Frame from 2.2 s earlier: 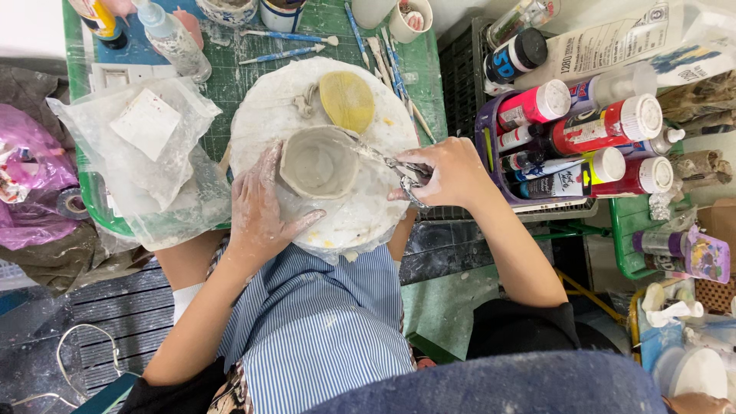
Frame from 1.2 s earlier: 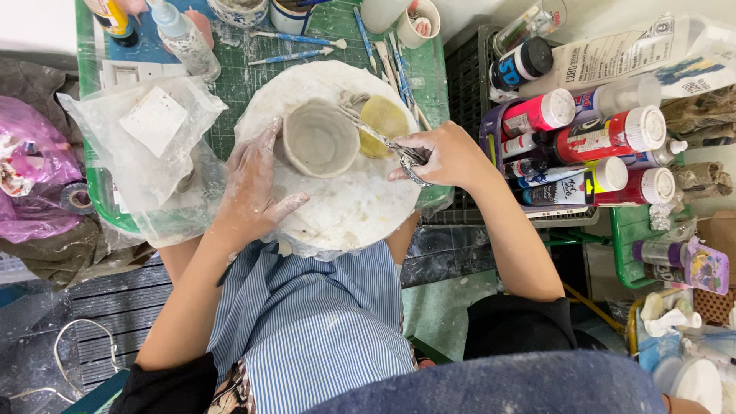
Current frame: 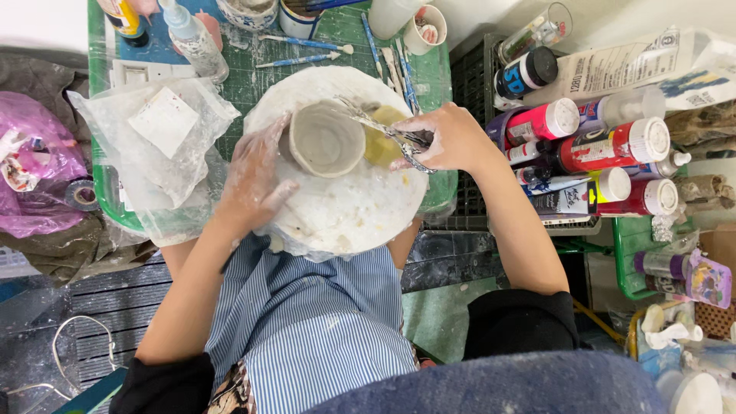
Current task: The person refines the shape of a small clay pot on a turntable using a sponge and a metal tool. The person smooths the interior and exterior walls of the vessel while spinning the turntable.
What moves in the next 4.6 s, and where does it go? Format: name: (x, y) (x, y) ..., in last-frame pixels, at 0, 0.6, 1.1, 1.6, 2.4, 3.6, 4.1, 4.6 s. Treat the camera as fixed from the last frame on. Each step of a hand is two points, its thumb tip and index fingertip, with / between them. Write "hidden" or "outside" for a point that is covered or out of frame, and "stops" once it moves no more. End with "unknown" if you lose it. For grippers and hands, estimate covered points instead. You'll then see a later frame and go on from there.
small gray clay pot: (327, 139) (330, 135) (331, 135) (331, 132) (347, 123) (355, 101) (355, 101) (345, 119)
ornate metal scissors: (393, 133) (389, 127) (387, 126) (393, 120) (397, 112) (459, 114) (437, 132) (403, 111)
left hand: (296, 186)/(280, 120) (289, 173)/(282, 107) (296, 168)/(288, 111) (294, 163)/(291, 109) (301, 163)/(273, 94) (387, 159)/(406, 131) (377, 148)/(393, 123) (307, 137)/(303, 95)
right hand: (395, 172)/(397, 130) (389, 165)/(390, 122) (390, 163)/(393, 122) (395, 155)/(400, 113) (402, 147)/(398, 107) (443, 144)/(466, 103) (428, 167)/(448, 130) (401, 148)/(406, 108)

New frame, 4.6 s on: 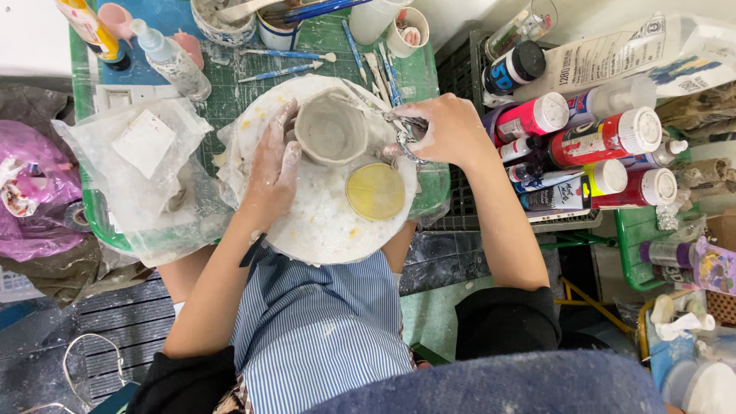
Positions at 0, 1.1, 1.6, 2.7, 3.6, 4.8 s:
ornate metal scissors: (391, 117) (394, 119) (367, 207) (400, 130) (407, 183) (411, 186)
left hand: (296, 148)/(290, 107) (300, 148)/(297, 106) (329, 209)/(325, 186) (290, 178)/(291, 166) (318, 227)/(321, 201) (295, 230)/(297, 214)
right hand: (391, 154)/(394, 114) (397, 139)/(399, 110) (374, 214)/(371, 188) (381, 145)/(400, 123) (372, 190)/(383, 180) (391, 190)/(414, 177)

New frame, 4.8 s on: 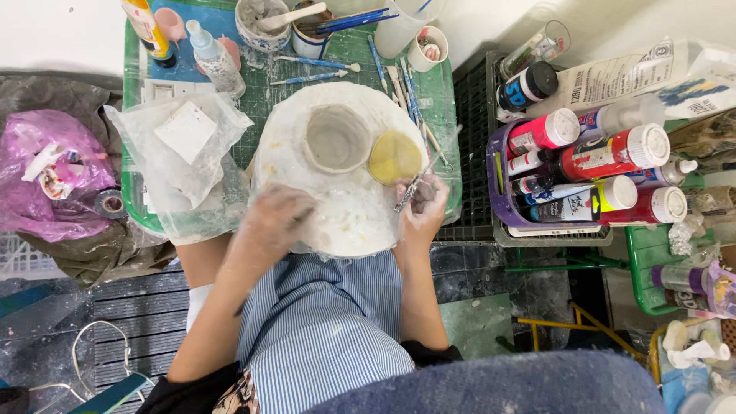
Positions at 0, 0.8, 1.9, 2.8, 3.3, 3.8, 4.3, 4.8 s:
ornate metal scissors: (421, 176) (380, 125) stops
left hand: (307, 217)/(309, 201) (281, 142)/(288, 115) (316, 187)/(319, 165) (319, 185)/(323, 158) (316, 181)/(327, 146) (311, 165)/(318, 140) (309, 173)/(317, 148) (317, 157)/(324, 134)
right hand: (401, 186)/(424, 175) (323, 188)/(319, 132) (333, 186)/(318, 135) (346, 177)/(322, 132) (339, 188)/(322, 135) (342, 167)/(324, 118) (333, 178)/(332, 125) (325, 176)/(327, 125)

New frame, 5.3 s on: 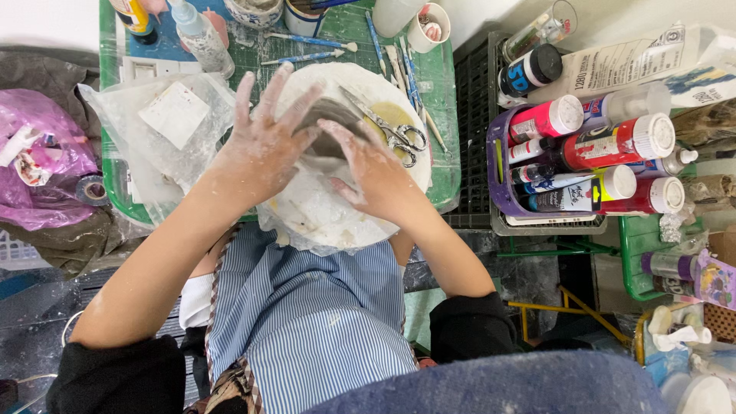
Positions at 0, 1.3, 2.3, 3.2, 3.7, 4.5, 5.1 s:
small gray clay pot: (328, 132) (323, 146) (329, 158) (338, 169) (343, 178) stops
ornate metal scissors: (385, 127) (385, 127) (385, 127) (385, 127) (385, 127) (385, 127) (326, 127)
left hand: (299, 168)/(309, 143) (323, 193)/(325, 171) (302, 200)/(281, 152) (287, 184)/(273, 146) (233, 191)/(232, 177) (173, 202)/(170, 205) (219, 210)/(202, 200)
right hand: (332, 183)/(329, 123) (341, 186)/(317, 151) (321, 205)/(315, 160) (355, 216)/(360, 175) (395, 154)/(397, 133) (401, 158)/(403, 144) (354, 144)/(343, 104)

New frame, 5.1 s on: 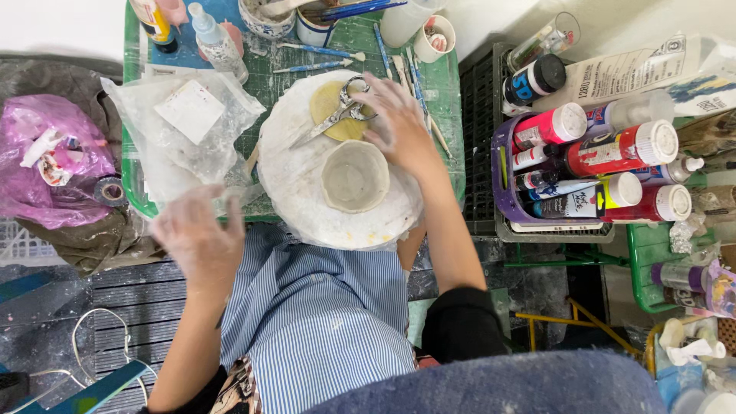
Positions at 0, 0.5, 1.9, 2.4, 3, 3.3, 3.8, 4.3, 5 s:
small gray clay pot: (355, 176) (355, 176) (366, 175) (373, 172) (376, 177) (374, 179) (371, 183) (363, 183) (353, 181)
round white turntable: (343, 160) (349, 153) stops
ornate metal scissors: (339, 114) (414, 110) (389, 85) stops
round yellow sponge: (339, 110) (340, 101) (318, 111) stops
left hand: (233, 198)/(218, 188) (318, 132)/(322, 101) (357, 149)/(372, 123) (371, 213)/(339, 126) (374, 216)/(345, 122) (365, 209)/(347, 137) (362, 212)/(350, 129) (342, 199)/(348, 145) (334, 214)/(329, 146)
right hand: (365, 139)/(356, 98) (404, 133)/(425, 109) (395, 164)/(402, 129) (381, 152)/(391, 121) (391, 167)/(377, 89) (365, 127)/(318, 102) (384, 155)/(343, 106) (352, 151)/(314, 121) (331, 133)/(286, 116)

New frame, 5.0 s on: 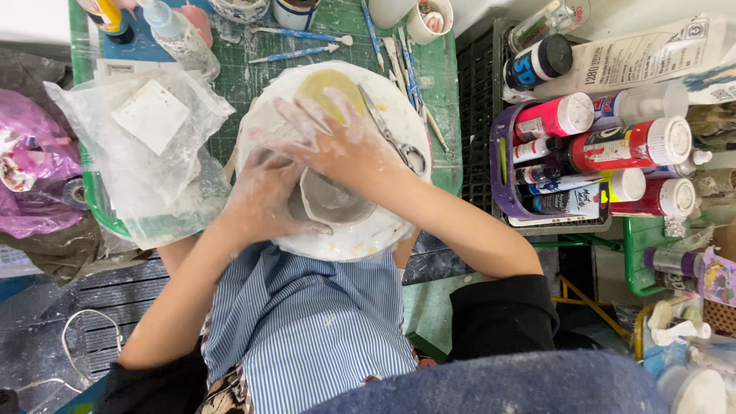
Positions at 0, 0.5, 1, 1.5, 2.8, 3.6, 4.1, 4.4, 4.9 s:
small gray clay pot: (338, 191) (327, 182) (308, 166) (343, 123) (341, 125) (338, 131) (328, 130) (326, 138) (324, 141)
left hand: (319, 229)/(310, 158) (320, 228)/(287, 139) (276, 181)/(276, 143) (316, 189)/(289, 97) (338, 170)/(309, 81) (246, 95)/(282, 64) (257, 108)/(308, 82) (241, 124)/(276, 88) (302, 198)/(283, 107)
right hand: (312, 146)/(260, 134) (347, 152)/(290, 116) (269, 160)/(206, 162) (373, 127)/(360, 10) (401, 124)/(402, 68) (413, 122)/(371, 102) (402, 111)/(358, 92) (395, 109)/(354, 96) (365, 181)/(399, 117)

